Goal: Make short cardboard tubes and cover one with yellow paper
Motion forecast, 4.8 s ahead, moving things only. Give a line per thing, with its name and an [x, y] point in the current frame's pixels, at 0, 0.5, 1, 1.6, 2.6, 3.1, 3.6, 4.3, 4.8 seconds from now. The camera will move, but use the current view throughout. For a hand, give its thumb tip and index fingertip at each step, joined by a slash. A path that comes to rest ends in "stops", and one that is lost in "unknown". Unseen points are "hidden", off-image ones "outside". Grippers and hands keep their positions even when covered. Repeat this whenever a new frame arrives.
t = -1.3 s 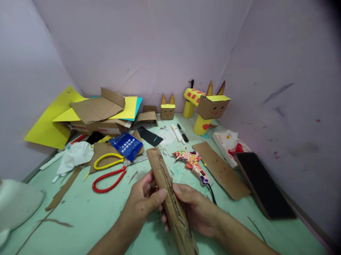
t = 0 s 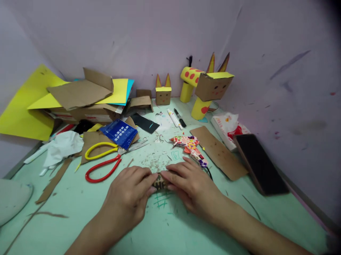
right hand: [170, 183]/[161, 175] [176, 185]/[167, 178] [176, 186]/[167, 177] [176, 186]/[167, 178] [174, 186]/[167, 175] [173, 186]/[166, 174] [176, 182]/[166, 172] [177, 183]/[166, 173] [185, 193]/[168, 182]

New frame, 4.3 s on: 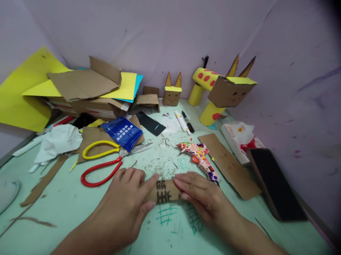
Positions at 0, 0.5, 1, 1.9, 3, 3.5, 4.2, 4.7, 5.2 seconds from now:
brown cardboard tube: [165, 191] [164, 203] [162, 179] [161, 172] [172, 207] [186, 195] [158, 194] [161, 194] [161, 195]
left hand: [148, 202]/[160, 181] [139, 211]/[158, 189] [142, 178]/[145, 172] [139, 176]/[129, 147] [160, 192]/[157, 178] [104, 169]/[113, 159] [159, 182]/[163, 178] [162, 180]/[166, 175] [164, 181]/[166, 177]
right hand: [185, 198]/[174, 186] [193, 210]/[177, 197] [186, 178]/[181, 170] [185, 193]/[177, 179] [182, 238]/[161, 204] [187, 212]/[178, 198] [183, 228]/[172, 190] outside/[170, 203] outside/[167, 192]

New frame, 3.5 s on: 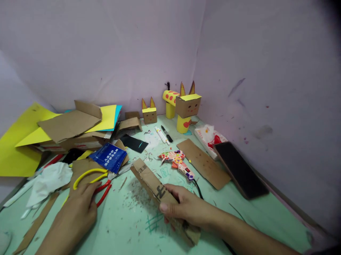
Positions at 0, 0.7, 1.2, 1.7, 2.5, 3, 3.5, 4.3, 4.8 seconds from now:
brown cardboard tube: [161, 198] [138, 202] [140, 201] [141, 203] stops
left hand: [95, 196]/[104, 185] [136, 191]/[143, 188] [139, 189]/[145, 185] [141, 189]/[147, 187] [141, 190]/[147, 180] [140, 190]/[147, 185] [139, 193]/[148, 186] stops
right hand: [158, 208]/[159, 203] [156, 223]/[150, 196] outside/[146, 206] [155, 254]/[145, 198] [156, 252]/[144, 198] outside/[146, 194] [147, 199]/[142, 164] [145, 192]/[135, 159] [145, 193]/[135, 158]

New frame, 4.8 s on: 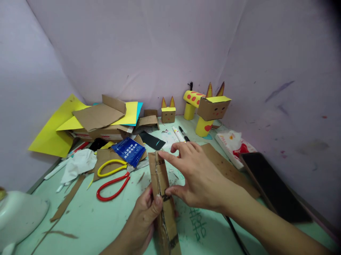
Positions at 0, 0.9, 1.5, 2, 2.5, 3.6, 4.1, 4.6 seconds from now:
brown cardboard tube: [163, 202] [175, 184] [179, 177] [186, 172] [186, 174] [190, 162] [184, 169] [183, 168]
red and yellow scissors: [120, 175] [120, 175] [122, 172] [109, 174] [94, 176] [141, 186] [148, 193] [155, 201]
blue plastic packet: [129, 152] [129, 152] [129, 152] [126, 155] [123, 159] stops
left hand: [163, 192]/[168, 183] [131, 178]/[127, 174] [119, 181]/[119, 174] unknown
right hand: [167, 190]/[159, 154] [181, 204]/[172, 192] [184, 193]/[177, 182] [186, 175]/[184, 179] [188, 172]/[182, 180] [193, 171]/[185, 161] [184, 187]/[180, 168] [181, 184]/[178, 164]

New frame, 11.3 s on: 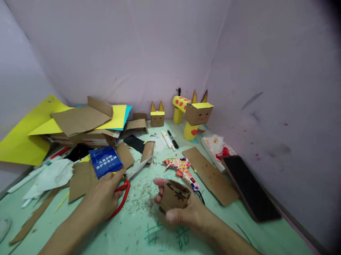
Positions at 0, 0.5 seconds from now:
brown cardboard tube: [174, 198] [173, 210]
red and yellow scissors: [126, 180] [121, 186]
left hand: [118, 187]/[124, 171] [166, 222]/[168, 198]
right hand: [169, 222]/[158, 184] [158, 248]/[161, 205]

